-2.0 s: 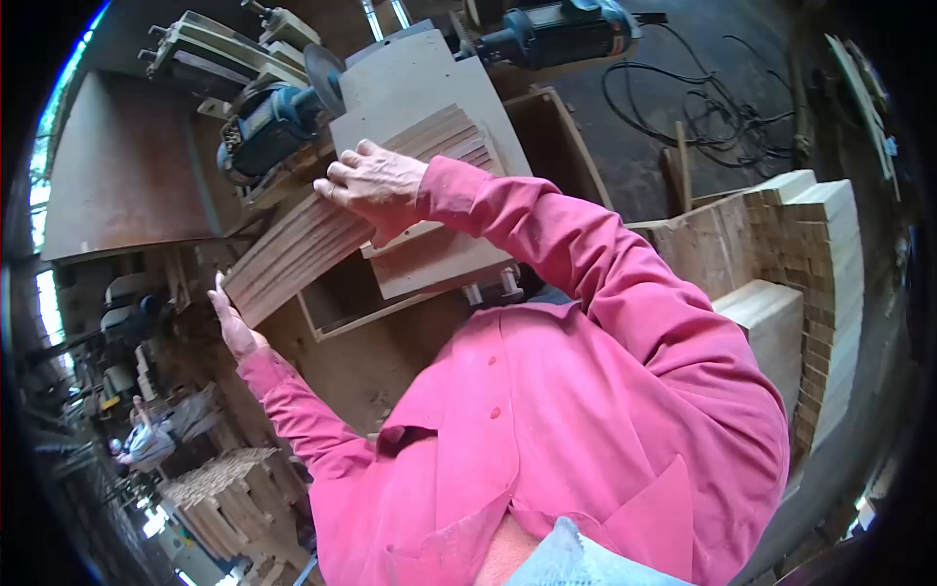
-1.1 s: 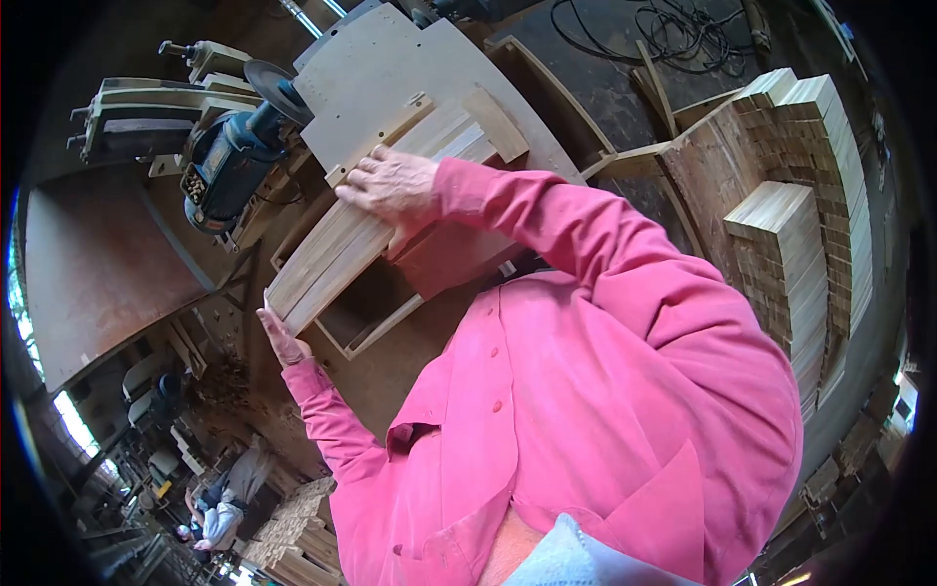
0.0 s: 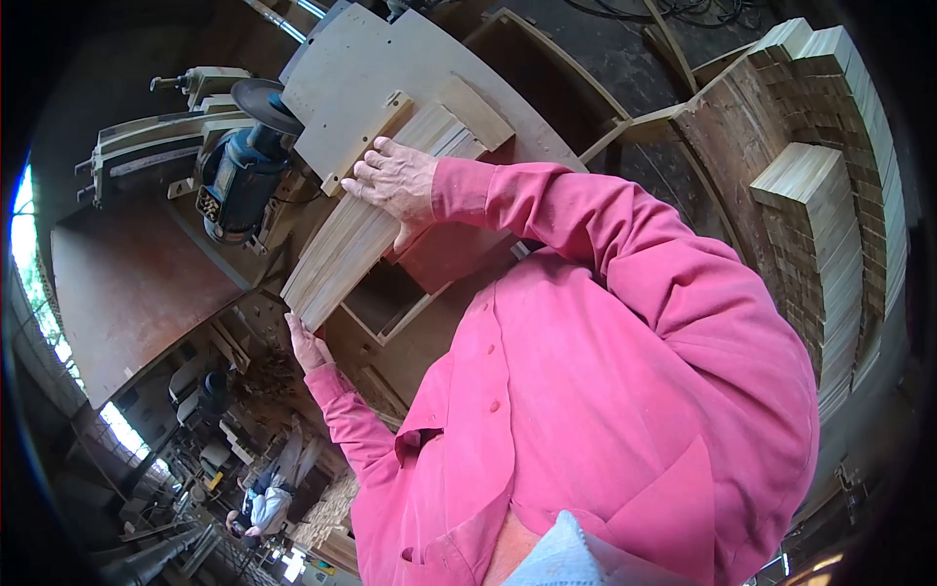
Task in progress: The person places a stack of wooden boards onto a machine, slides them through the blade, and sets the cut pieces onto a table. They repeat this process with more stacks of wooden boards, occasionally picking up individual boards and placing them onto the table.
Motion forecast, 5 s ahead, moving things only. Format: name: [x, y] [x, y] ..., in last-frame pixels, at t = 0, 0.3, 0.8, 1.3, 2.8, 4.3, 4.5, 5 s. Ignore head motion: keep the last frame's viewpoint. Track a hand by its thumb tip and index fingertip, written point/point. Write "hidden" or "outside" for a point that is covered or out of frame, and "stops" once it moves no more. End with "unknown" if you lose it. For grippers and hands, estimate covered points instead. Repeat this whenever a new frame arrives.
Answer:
bundle of wooden boards: [373, 212] [371, 209] [366, 222] [365, 220] [274, 116] [316, 111] [338, 139] [425, 49]
short bundle of cut wooden boards: hidden hidden hidden hidden hidden [439, 355] [440, 366] [460, 382]
sliding saw table with wooden guides: [417, 139] [417, 139] [417, 139] [417, 145] [319, 69] [352, 79] [372, 100] [426, 152]
left hand: [284, 318]/[296, 303] [268, 305]/[284, 291] [273, 306]/[289, 306] [309, 279]/[279, 291] [267, 191]/[231, 159] [456, 349]/[422, 356] [458, 361]/[421, 366] [483, 373]/[442, 381]
right hand: [402, 249]/[349, 179] [405, 244]/[354, 177] [408, 236]/[359, 168] [425, 235]/[355, 172] [311, 119]/[267, 76] [342, 152]/[297, 95] [367, 182]/[315, 120] [472, 111]/[472, 15]

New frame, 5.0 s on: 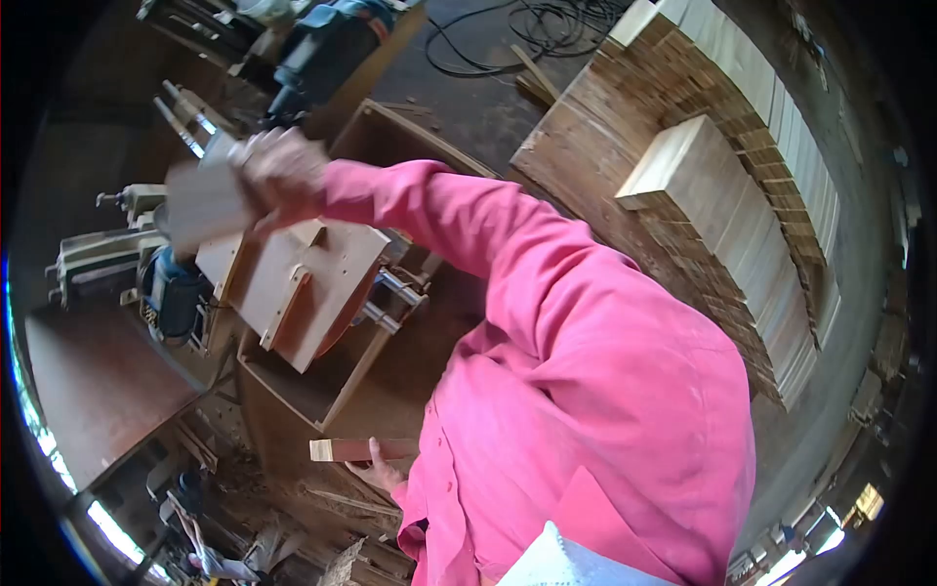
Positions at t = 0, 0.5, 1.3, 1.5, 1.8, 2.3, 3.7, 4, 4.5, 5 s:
bundle of wooden boards: [212, 202] [595, 133] stops
short bundle of cut wooden boards: [359, 450] [318, 427] [251, 286] [247, 307] [255, 299] [267, 283] [262, 292] [266, 288] [220, 248] [185, 214]
sliding saw table with wooden guides: [286, 267] [286, 267] [286, 267] [286, 267] [286, 267] [286, 267] [281, 252] [279, 253] [238, 218] [205, 188]
left hand: [375, 440]/[346, 451] [343, 415]/[299, 430] [268, 307]/[227, 272] [225, 328]/[205, 315] [221, 348]/[229, 322] [230, 336]/[238, 320] [226, 323]/[230, 317] [232, 322]/[229, 316] [276, 398]/[277, 392] [456, 430]/[462, 440]
right hand: [264, 231]/[247, 158] [578, 142]/[627, 132] [263, 307]/[218, 263] [274, 313]/[232, 274] [279, 316]/[235, 270] [279, 336]/[233, 283] [295, 318]/[242, 265] [295, 317]/[242, 269] unknown

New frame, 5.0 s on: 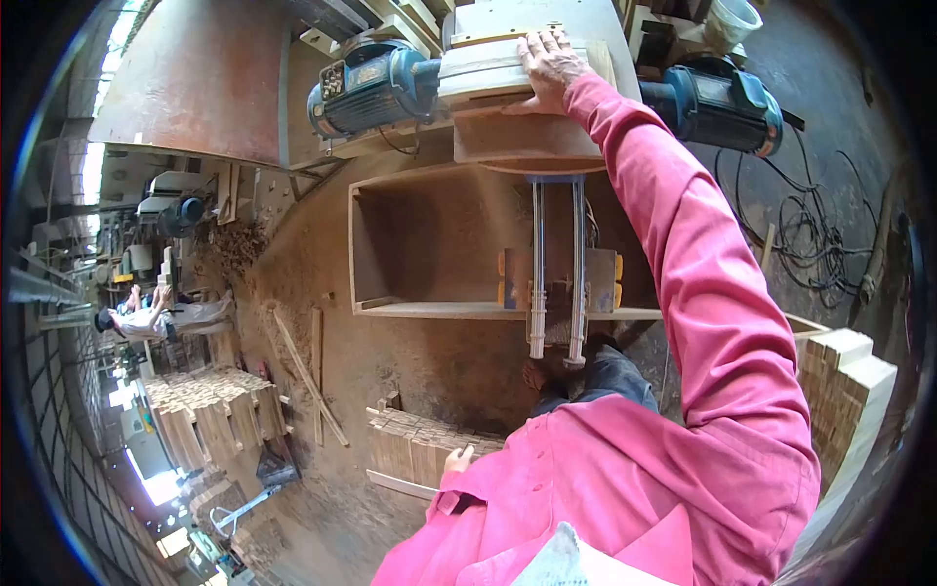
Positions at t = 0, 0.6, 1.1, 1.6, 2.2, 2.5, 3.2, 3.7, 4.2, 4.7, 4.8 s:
bundle of wooden boards: [771, 383] [771, 383] [771, 383] [771, 383] [771, 383] [771, 383] [771, 383] [761, 395] [791, 396] [769, 420] [766, 419]
short bundle of cut wooden boards: [508, 70] [524, 25] [554, 97] [503, 219] [550, 469] [680, 534] [718, 570] [690, 554] [701, 562] [688, 570] [680, 571]
sliding saw table with wooden guides: [539, 70] [533, 35] [553, 92] [549, 173] [558, 211] [558, 211] [558, 211] hidden hidden hidden hidden
right hand: [511, 107]/[526, 37] [511, 66]/[523, 3] [520, 143]/[538, 64] [531, 230]/[535, 144] [571, 436]/[630, 374] [662, 499]/[670, 462] [697, 564]/[708, 542] [672, 560]/[672, 548] [683, 574]/[689, 555] [670, 583]/[679, 562] [663, 584]/[670, 563]

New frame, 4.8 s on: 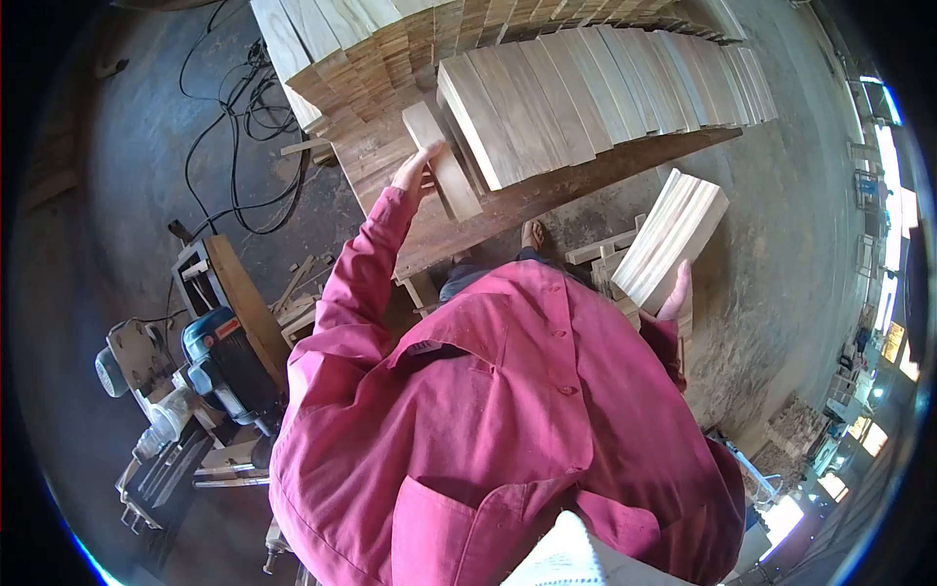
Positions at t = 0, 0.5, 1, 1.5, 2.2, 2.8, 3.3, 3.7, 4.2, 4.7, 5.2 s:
bundle of wooden boards: [442, 161] [428, 147] [421, 158] hidden hidden hidden hidden hidden hidden hidden hidden
short bundle of cut wooden boards: [671, 242] [679, 259] [699, 241] [501, 173] [462, 134] [459, 135] [463, 135] [463, 135] hidden hidden hidden
left hand: [435, 145]/[443, 152] [419, 127]/[430, 129] [411, 132]/[394, 123] [456, 192]/[486, 167] [444, 121]/[445, 124] [427, 160]/[447, 158] [484, 189]/[488, 172] [601, 279]/[608, 265] [632, 243]/[622, 240] [656, 263]/[641, 250] [653, 265]/[644, 257]
right hand: [690, 262]/[664, 238] [687, 281]/[662, 260] [685, 263]/[669, 250] [478, 230]/[502, 162] [582, 246]/[586, 235] [612, 265]/[611, 272] [601, 350]/[597, 359] [618, 362]/[607, 367] [624, 393]/[611, 395] [536, 399]/[525, 405] [539, 397]/[524, 403]

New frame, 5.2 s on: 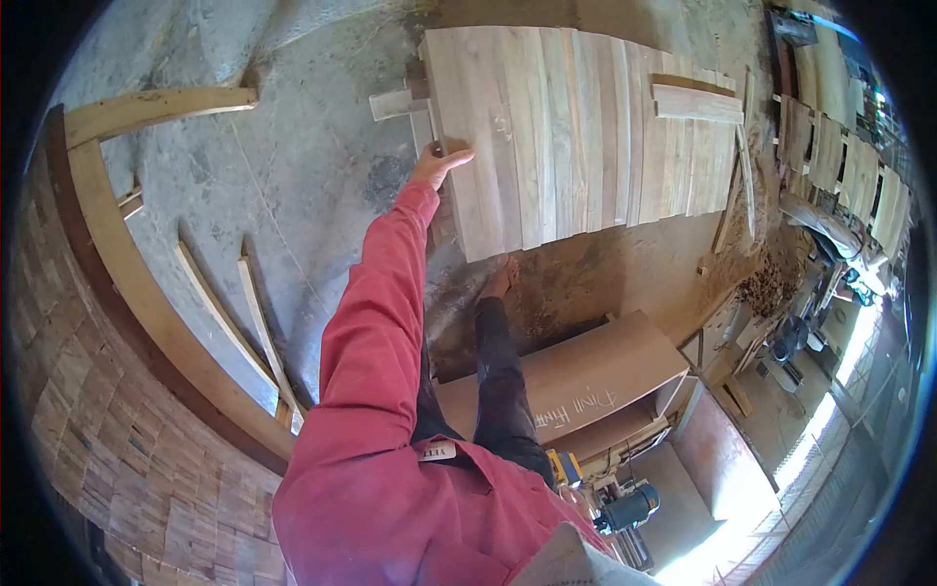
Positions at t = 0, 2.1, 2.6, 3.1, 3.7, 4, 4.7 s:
bundle of thin wooden boards: [461, 144] [687, 538] [616, 559] [616, 536] [601, 538] [600, 534] [605, 542]
left hand: [470, 153]/[453, 142] [739, 484]/[712, 502] [691, 529]/[674, 514] [685, 515]/[670, 503] [668, 524]/[660, 510] stops
right hand: [564, 490]/[563, 490] [665, 549]/[666, 547] [602, 560]/[606, 567] [607, 549]/[608, 555] [597, 555]/[594, 562] stops

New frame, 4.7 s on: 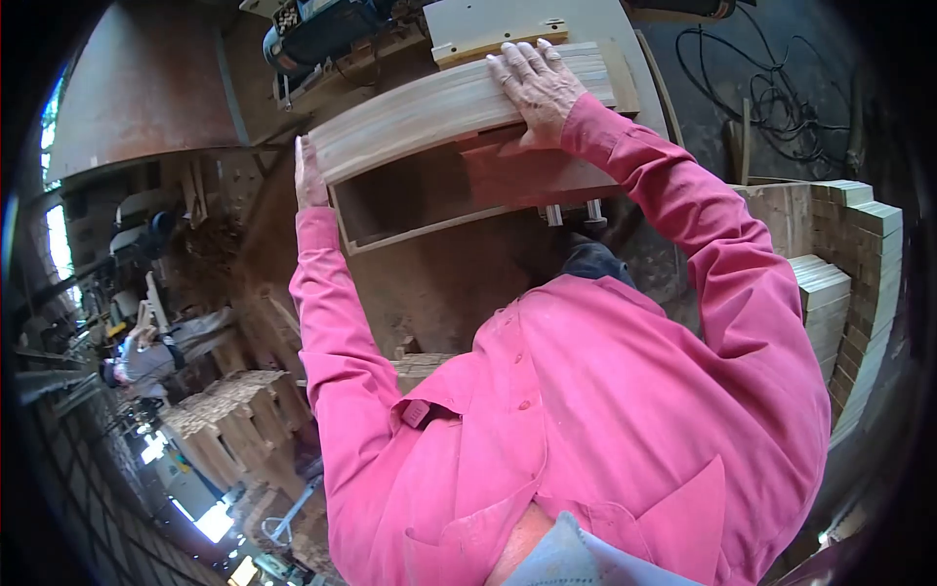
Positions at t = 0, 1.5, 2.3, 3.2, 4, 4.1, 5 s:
sliding saw table with wooden guides: [539, 85] outside outside outside outside outside [559, 87]
bundle of thin wooden boards: [454, 105] outside outside outside outside outside [801, 112]
short bundle of cut thin boards: hidden hidden outside outside [403, 227] [404, 254] [418, 276]
left hand: [292, 146]/[305, 137] [364, 2]/outside [370, 5]/outside [370, 4]/outside [430, 242]/[378, 222] [432, 270]/[381, 250] [447, 283]/[393, 261]
right hand: [508, 141]/[494, 55] outside outside outside [470, 19]/outside [476, 42]/outside [776, 136]/[813, 144]

